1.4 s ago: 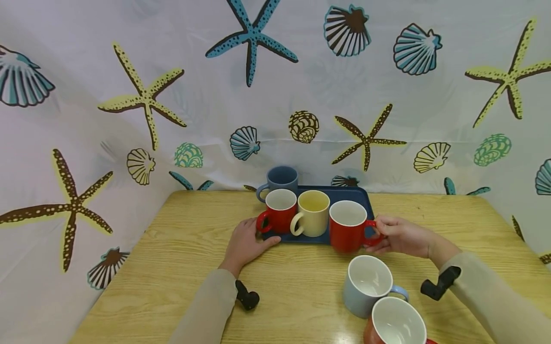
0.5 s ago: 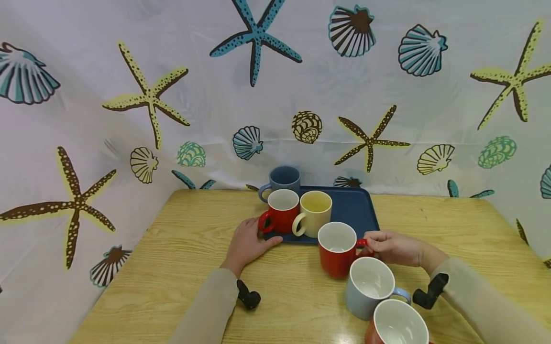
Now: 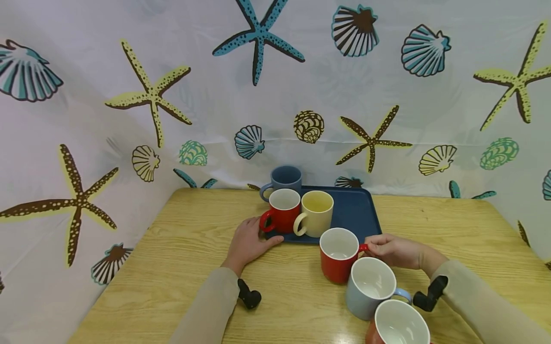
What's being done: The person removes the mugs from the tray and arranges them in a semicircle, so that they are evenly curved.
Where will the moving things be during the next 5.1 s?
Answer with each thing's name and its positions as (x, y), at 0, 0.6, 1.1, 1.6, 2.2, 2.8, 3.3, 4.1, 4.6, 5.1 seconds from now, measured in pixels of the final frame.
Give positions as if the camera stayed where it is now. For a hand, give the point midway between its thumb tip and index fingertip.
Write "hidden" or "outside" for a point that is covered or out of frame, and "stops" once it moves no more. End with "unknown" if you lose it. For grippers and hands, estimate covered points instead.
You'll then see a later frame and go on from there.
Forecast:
right hand: (346, 242) (345, 246) (344, 249) (339, 251) (348, 240) (361, 227) (357, 225) (350, 228) stops

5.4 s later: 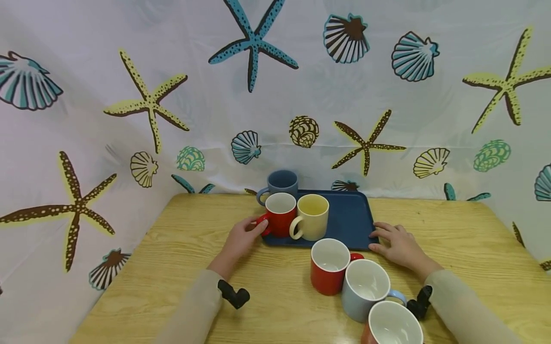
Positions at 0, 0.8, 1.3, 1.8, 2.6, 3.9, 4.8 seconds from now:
red mug with white interior: (281, 215) (280, 215) (279, 218) (278, 220) (276, 221) (279, 249) (291, 258)
left hand: (253, 214) (254, 216) (251, 219) (251, 224) (248, 225) (242, 251) (258, 251)

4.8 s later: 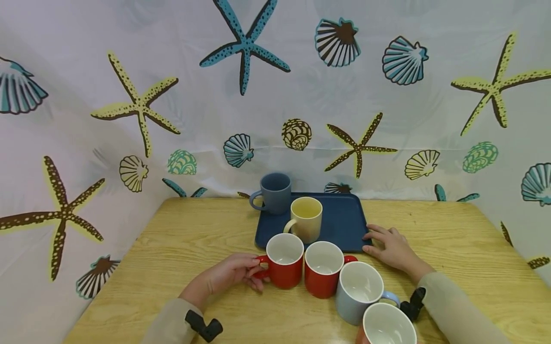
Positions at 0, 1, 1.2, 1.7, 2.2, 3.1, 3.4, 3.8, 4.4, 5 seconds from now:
left hand: (251, 255) (248, 247) (249, 240) (258, 228) (266, 218) (278, 220) (279, 221) (277, 220) (274, 218) (269, 216)

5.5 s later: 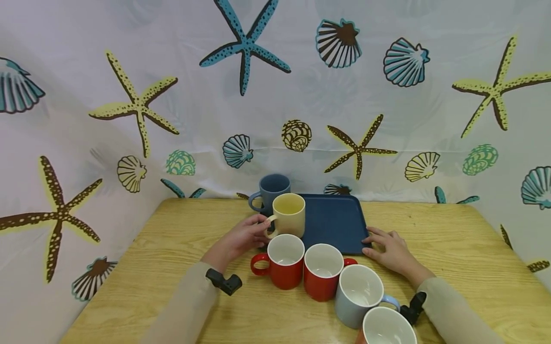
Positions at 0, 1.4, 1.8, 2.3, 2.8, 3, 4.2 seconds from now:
pale yellow mug: (289, 216) (261, 228) (252, 234) (235, 243) (228, 258) (227, 265) (247, 287)
left hand: (256, 218) (229, 231) (220, 238) (203, 248) (194, 261) (193, 268) (206, 285)

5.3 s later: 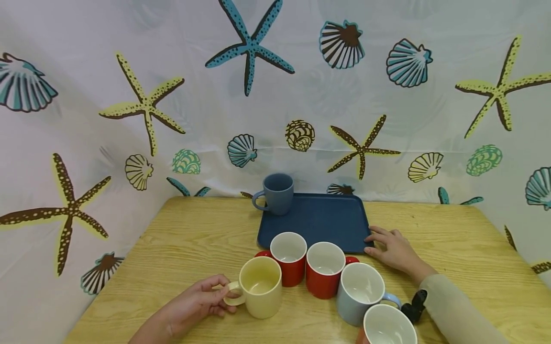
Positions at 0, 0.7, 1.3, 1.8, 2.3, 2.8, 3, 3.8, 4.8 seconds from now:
left hand: (222, 276) (220, 266) (225, 247) (232, 233) (234, 225) (240, 216) (241, 212) (243, 200) (248, 195)

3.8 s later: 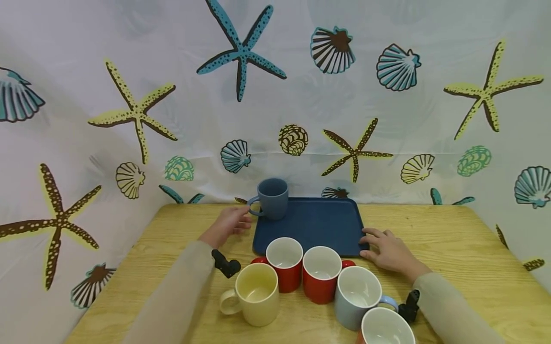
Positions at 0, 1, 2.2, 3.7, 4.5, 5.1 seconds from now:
dark blue mug: (273, 199) (272, 198) (267, 201) (250, 222) (239, 230) (227, 241)
left hand: (238, 205) (243, 200) (240, 204) (217, 225) (207, 235) (194, 247)

